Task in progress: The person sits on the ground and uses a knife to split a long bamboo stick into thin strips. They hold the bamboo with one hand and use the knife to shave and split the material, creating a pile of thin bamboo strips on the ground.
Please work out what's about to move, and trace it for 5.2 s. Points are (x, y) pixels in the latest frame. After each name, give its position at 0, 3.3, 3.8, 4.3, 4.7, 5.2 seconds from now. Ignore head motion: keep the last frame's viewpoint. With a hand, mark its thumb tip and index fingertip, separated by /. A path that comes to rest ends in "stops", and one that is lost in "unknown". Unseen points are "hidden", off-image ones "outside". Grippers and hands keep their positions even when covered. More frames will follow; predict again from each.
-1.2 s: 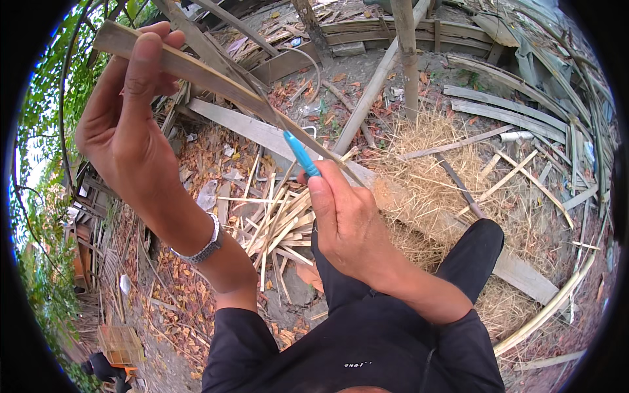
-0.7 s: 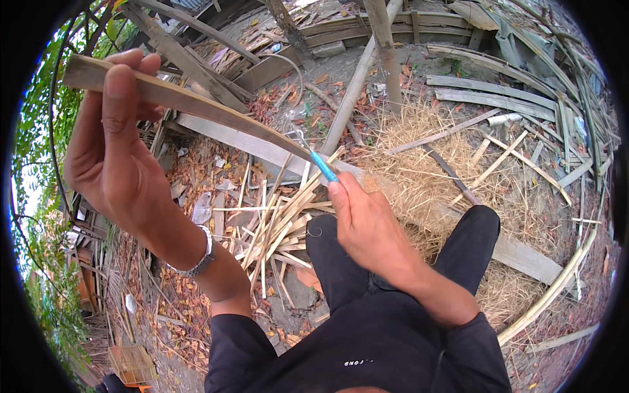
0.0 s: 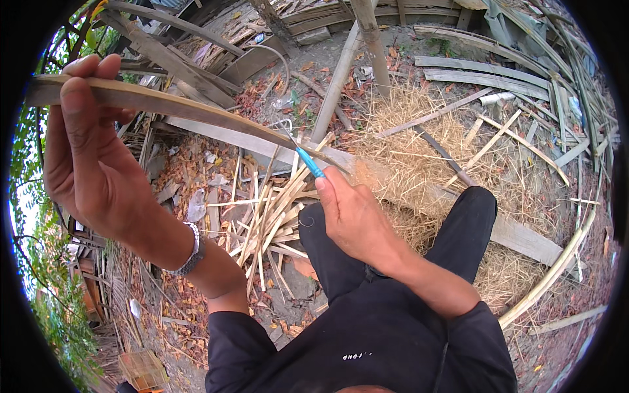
long bamboo strip: (211, 115) hidden (231, 153) (227, 149) (223, 145) (224, 151)
blue utility knife: (309, 162) (354, 185) (359, 182) (326, 179) (357, 190) (325, 178)
right hand: (330, 182)/(334, 188) (351, 190)/(356, 195) (358, 189)/(360, 197) (329, 187)/(335, 193) (353, 193)/(358, 200) (331, 189)/(333, 201)

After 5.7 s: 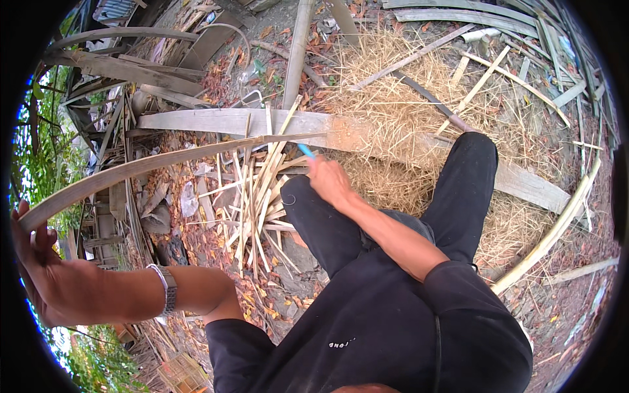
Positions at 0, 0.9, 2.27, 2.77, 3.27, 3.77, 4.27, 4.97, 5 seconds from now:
long bamboo strip: (167, 158) (158, 159) hidden hidden (176, 179) (179, 195) (181, 195) (175, 190) (172, 190)
blue utility knife: (306, 150) (283, 155) (309, 143) (313, 143) (338, 147) (316, 152) (315, 147) (334, 149) (334, 149)
right hand: (317, 167)/(323, 172) (299, 169)/(306, 172) (313, 147)/(324, 166) (317, 148)/(326, 161) (343, 149)/(350, 164) (317, 156)/(324, 172) (316, 153)/(321, 168) (336, 150)/(343, 164) (337, 150)/(343, 164)

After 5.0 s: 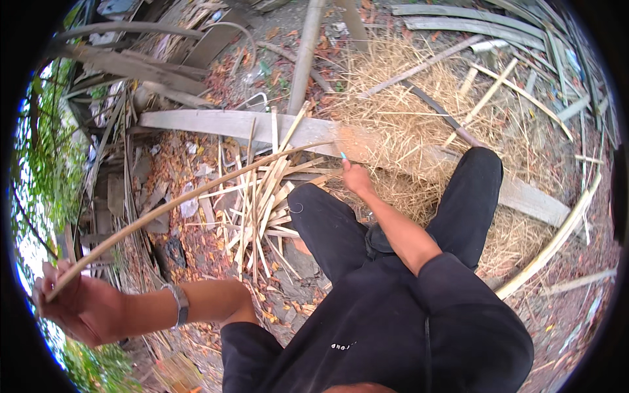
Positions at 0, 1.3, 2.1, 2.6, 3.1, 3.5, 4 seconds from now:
long bamboo strip: (180, 199) (186, 235) (200, 207) (155, 222) (74, 289) (75, 306) (89, 284)
blue utility knife: (343, 156) (323, 169) (336, 161) (357, 165) (164, 235) (181, 238) (260, 193)
right hand: (346, 158)/(351, 171) (326, 179)/(334, 192) (338, 168)/(346, 184) (353, 172)/(361, 187) (190, 284)/(218, 274) (202, 262)/(238, 262) (259, 218)/(285, 226)

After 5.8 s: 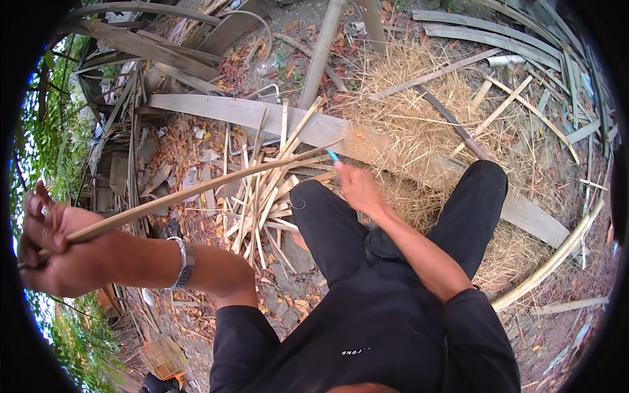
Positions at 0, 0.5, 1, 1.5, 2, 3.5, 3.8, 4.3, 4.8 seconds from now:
long bamboo strip: (187, 194) (198, 188) (206, 184) (151, 184) (64, 270) (262, 298) (331, 358) (328, 343) (88, 251)
blue utility knife: (333, 156) (333, 154) (353, 159) (319, 155) (153, 236) (245, 102) (305, 164) (319, 128) (324, 26)
right hand: (338, 163)/(342, 180) (338, 158)/(344, 173) (354, 161)/(360, 176) (331, 162)/(341, 190) (171, 262)/(218, 269) (259, 127)/(291, 168) (309, 169)/(326, 190) (326, 136)/(336, 166) (352, 52)/(345, 146)

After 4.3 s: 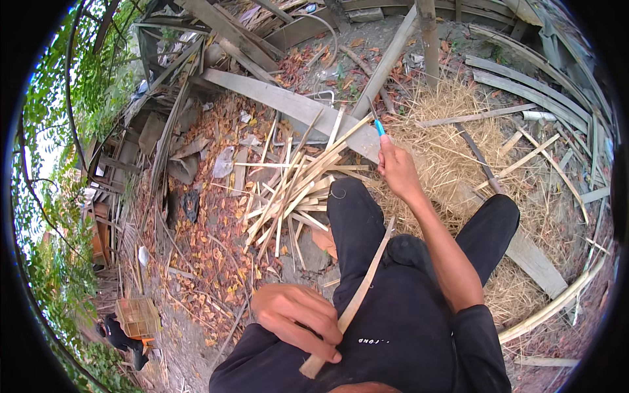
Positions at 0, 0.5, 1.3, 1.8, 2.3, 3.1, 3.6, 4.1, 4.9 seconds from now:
long bamboo strip: (358, 298) (218, 109) (356, 114) (364, 119) (371, 120) (352, 114) (284, 114) (258, 134) (261, 141)
blue utility knife: (379, 129) (434, 54) (336, 127) (357, 145) (390, 140) (402, 156) (408, 134) (312, 155) (396, 165)
right hand: (384, 136)/(384, 164) (447, 70)/(423, 123) (349, 149)/(359, 183) (365, 158)/(373, 169) (402, 156)/(397, 174) (403, 165)/(405, 188) (411, 147)/(407, 174) (328, 169)/(338, 193) (402, 170)/(403, 191)

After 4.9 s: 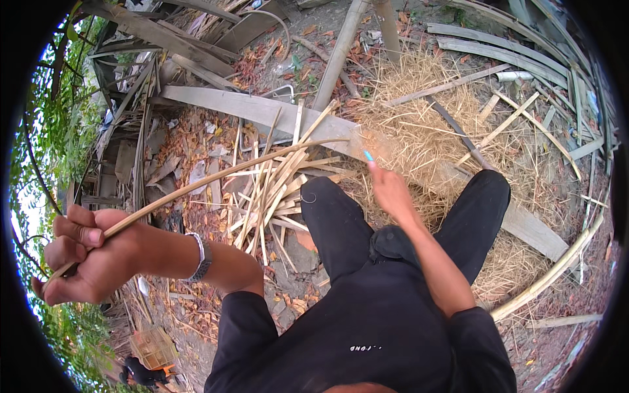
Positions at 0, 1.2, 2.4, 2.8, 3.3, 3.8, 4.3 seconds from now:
long bamboo strip: (192, 187) (213, 171) (212, 170) (214, 175) (215, 175) (221, 161) (209, 177)
blue utility knife: (369, 157) (317, 147) (361, 154) (362, 160) (326, 145) (362, 161) (344, 150)
left hand: (45, 290)/(47, 264) (44, 248)/(71, 250) (40, 235)/(64, 243) (45, 253)/(62, 254) (47, 260)/(75, 255) (39, 232)/(69, 239) (42, 247)/(62, 248)
right hand: (376, 163)/(381, 184) (322, 153)/(331, 173) (358, 153)/(362, 168) (362, 161)/(366, 177) (330, 152)/(337, 171) (359, 161)/(363, 176) (355, 154)/(360, 169)

